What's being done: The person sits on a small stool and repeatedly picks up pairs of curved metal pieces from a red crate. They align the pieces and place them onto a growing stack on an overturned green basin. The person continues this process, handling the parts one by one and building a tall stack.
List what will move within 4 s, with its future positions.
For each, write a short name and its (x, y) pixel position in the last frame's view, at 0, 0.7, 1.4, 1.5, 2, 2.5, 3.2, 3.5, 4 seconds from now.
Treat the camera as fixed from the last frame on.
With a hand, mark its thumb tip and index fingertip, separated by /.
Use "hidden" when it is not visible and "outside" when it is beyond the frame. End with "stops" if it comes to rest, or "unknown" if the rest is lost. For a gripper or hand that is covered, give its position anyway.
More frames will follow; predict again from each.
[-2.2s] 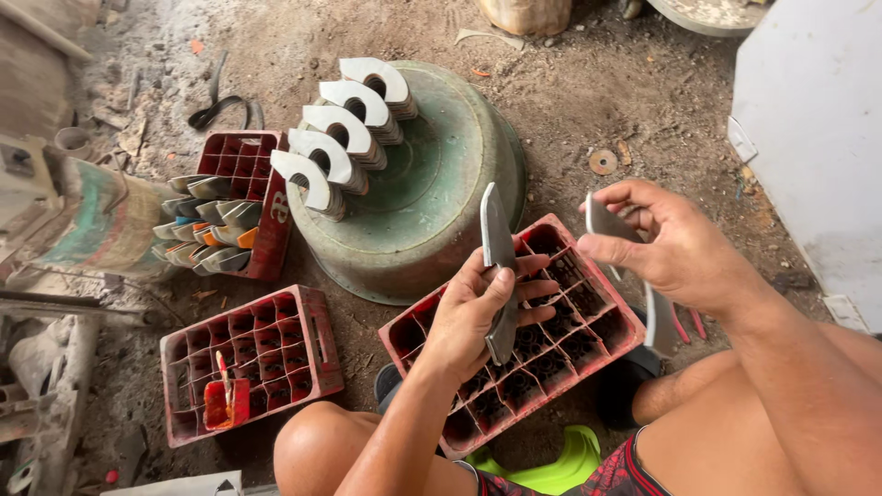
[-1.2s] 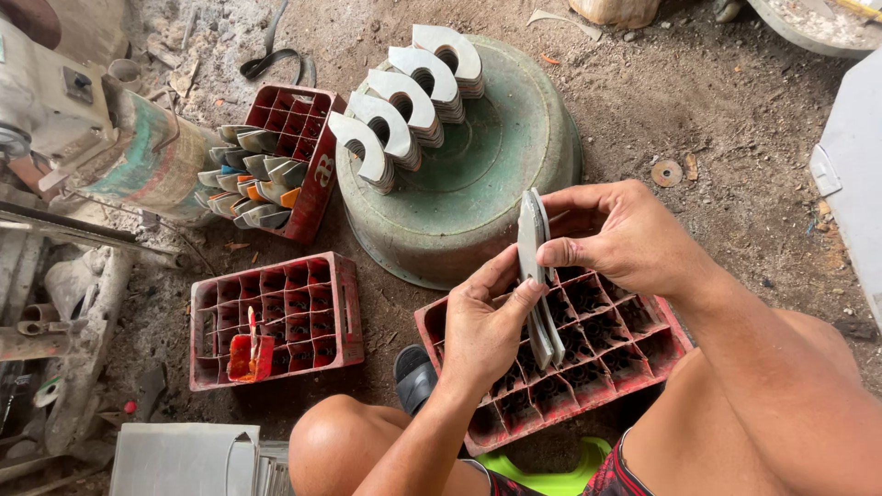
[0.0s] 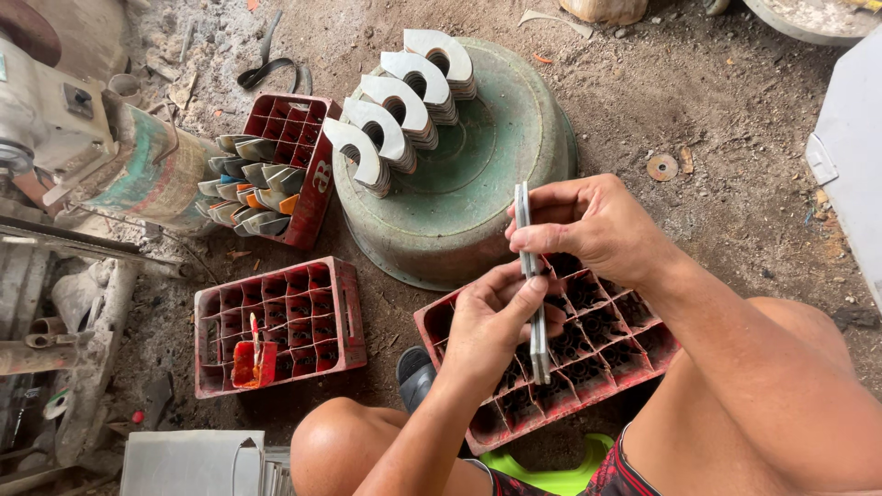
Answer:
pair of gray curved plates: (532, 282) (529, 279) (560, 280) (563, 272) (563, 273) (544, 235) (555, 229) (574, 253) (567, 256)
left hand: (536, 280)/(541, 262) (537, 273)/(549, 265) (565, 270)/(583, 267) (552, 261)/(577, 269) (548, 263)/(567, 305) (503, 243)/(547, 267) (509, 232)/(555, 255) (550, 240)/(574, 281) (551, 252)/(570, 292)
right hand: (524, 238)/(509, 219) (520, 229)/(503, 214) (527, 184)/(536, 204) (533, 177)/(544, 198) (573, 134)/(562, 202) (597, 114)/(544, 174) (620, 102)/(575, 170) (635, 97)/(582, 183) (566, 127)/(569, 189)

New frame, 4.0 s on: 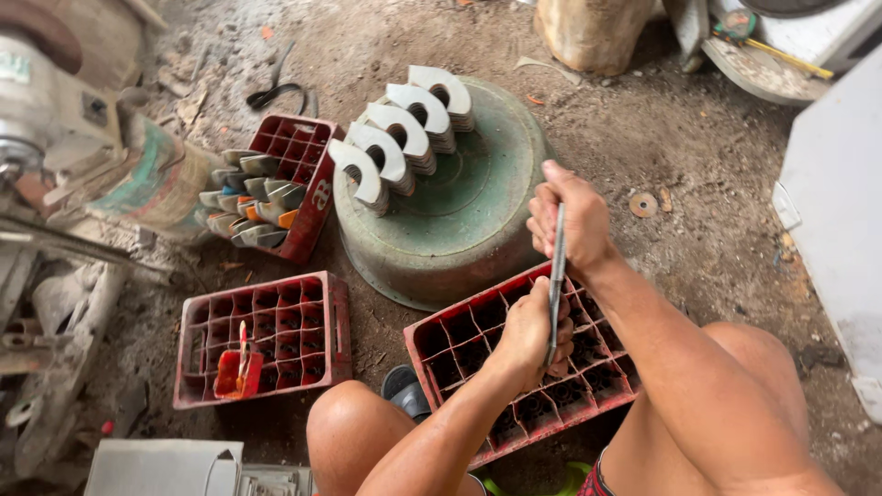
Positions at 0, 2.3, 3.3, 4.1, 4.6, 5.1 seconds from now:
pair of gray curved plates: (557, 281) (438, 84) hidden hidden hidden hidden
empty red bottle crate: (528, 365) (528, 365) (528, 365) (596, 328) (754, 263) (690, 229)
left hand: (542, 277)/(559, 315) (508, 307)/(484, 296) (371, 340)/(389, 355) (478, 310)/(479, 301) (598, 200)/(615, 212) (490, 297)/(475, 290)
right hand: (558, 163)/(559, 218) (442, 82)/(448, 70) (669, 293)/(633, 313) (739, 244)/(691, 261) (788, 169)/(781, 186) unknown

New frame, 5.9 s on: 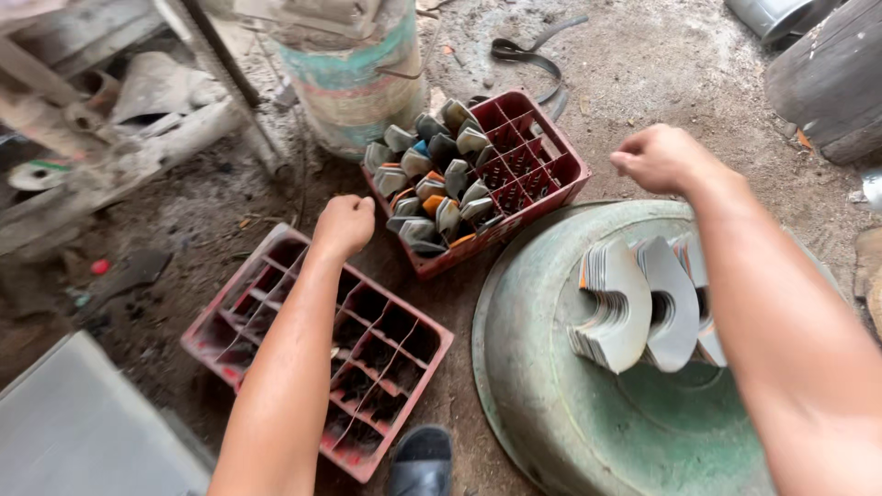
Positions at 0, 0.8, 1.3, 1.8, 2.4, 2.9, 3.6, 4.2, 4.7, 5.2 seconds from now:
red crate of curved plates: (473, 179) (446, 162) (461, 144) (523, 246) outside outside outside outside stops
left hand: (370, 193)/(368, 211) (331, 182)/(372, 181) (321, 170)/(374, 162) (274, 228)/(367, 253) (473, 484)/outside outside outside outside outside outside
right hand: (614, 158)/(617, 159) (539, 130)/(552, 121) (576, 96)/(589, 85) (711, 181)/(722, 177) outside outside outside outside outside outside

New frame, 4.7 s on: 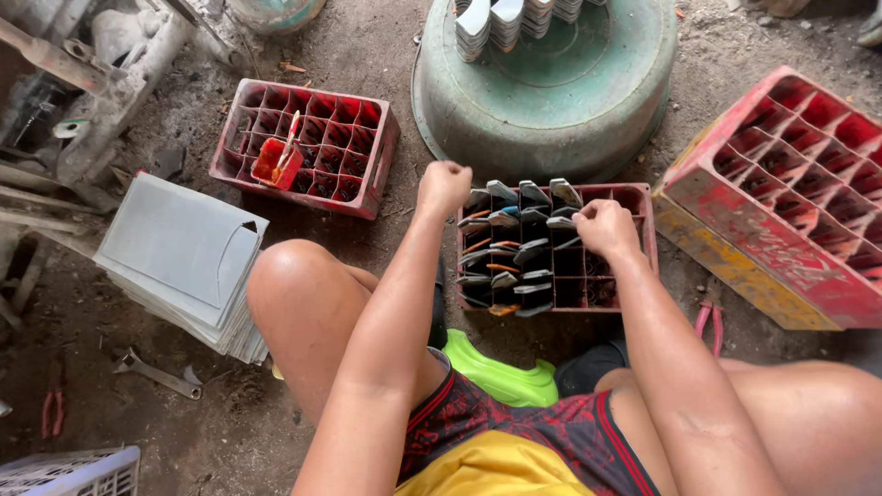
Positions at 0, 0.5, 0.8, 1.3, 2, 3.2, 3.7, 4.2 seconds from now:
gray curved plates: hidden (477, 194) (472, 196) (469, 192) (439, 154) (399, 78) (451, 70) (584, 79)
orange and gray curved plate: hidden hidden hidden hidden hidden (471, 188) (593, 57) (622, 70)
left hand: (468, 168)/(465, 173) (467, 194)/(468, 188) (463, 191)/(466, 185) (448, 188)/(449, 184) (405, 157)/(412, 155) (346, 40)/(355, 47) (408, 22)/(414, 27) (589, 32)/(583, 48)
right hand: (575, 215)/(583, 215) (503, 202)/(504, 196) (484, 215)/(477, 210) (487, 212)/(475, 209) (483, 210)/(473, 207) (484, 185)/(472, 180) (557, 43)/(575, 6) (584, 103)/(606, 44)

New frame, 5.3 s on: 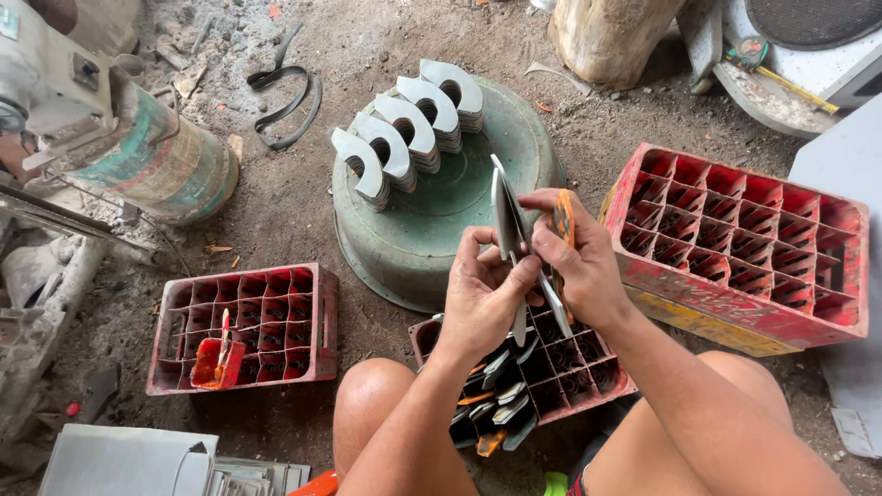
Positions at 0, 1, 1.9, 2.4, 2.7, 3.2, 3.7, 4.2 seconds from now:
gray curved plates: (510, 241) (529, 252) (508, 263) (501, 264) (503, 263) (503, 266) (532, 288) (501, 261)
orange and gray curved plate: (564, 248) (542, 253) (527, 264) (530, 251) (531, 246) (564, 248) (569, 271) (556, 249)
left hand: (531, 256)/(513, 243) (529, 267)/(518, 244) (524, 273)/(508, 253) (522, 275)/(503, 258) (522, 274)/(503, 260) (532, 268)/(519, 247) (551, 286)/(537, 279) (519, 267)/(507, 245)
right hand: (541, 233)/(526, 197) (546, 214)/(523, 193) (529, 253)/(530, 180) (541, 226)/(532, 172) (543, 212)/(529, 184) (628, 171)/(576, 179) (601, 151)/(576, 212) (598, 186)/(573, 181)

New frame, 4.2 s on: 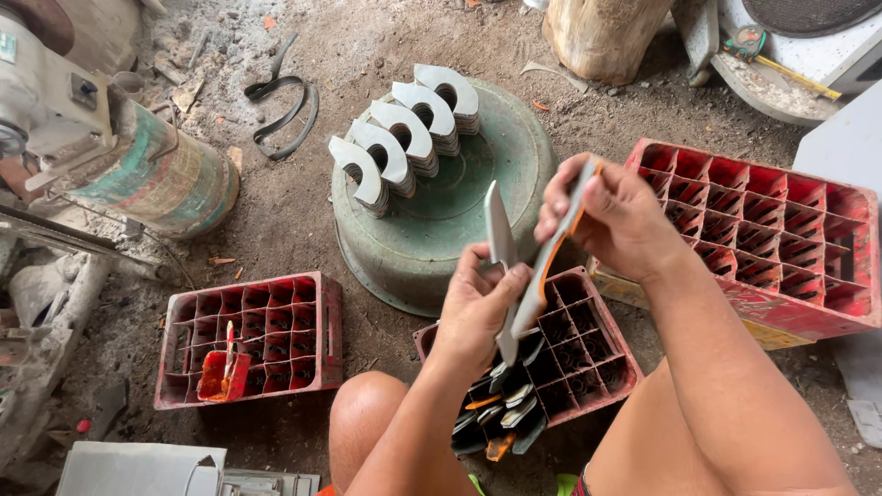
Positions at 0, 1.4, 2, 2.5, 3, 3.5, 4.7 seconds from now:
gray curved plates: (500, 262) (523, 230) (527, 232) (517, 230) (534, 255) (532, 268) (535, 264)
orange and gray curved plate: (554, 248) (545, 230) (541, 235) (526, 236) (543, 255) (538, 268) (541, 264)
left hand: (519, 267)/(506, 246) (531, 273)/(518, 249) (543, 278)/(526, 250) (508, 262)/(513, 242) (533, 267)/(550, 270) (539, 280)/(554, 276) (526, 268)/(548, 271)
right hand: (593, 183)/(569, 179) (558, 187)/(518, 188) (549, 189)/(522, 173) (544, 213)/(538, 167) (533, 251)/(535, 153) (538, 232)/(516, 191) (541, 214)/(521, 200)

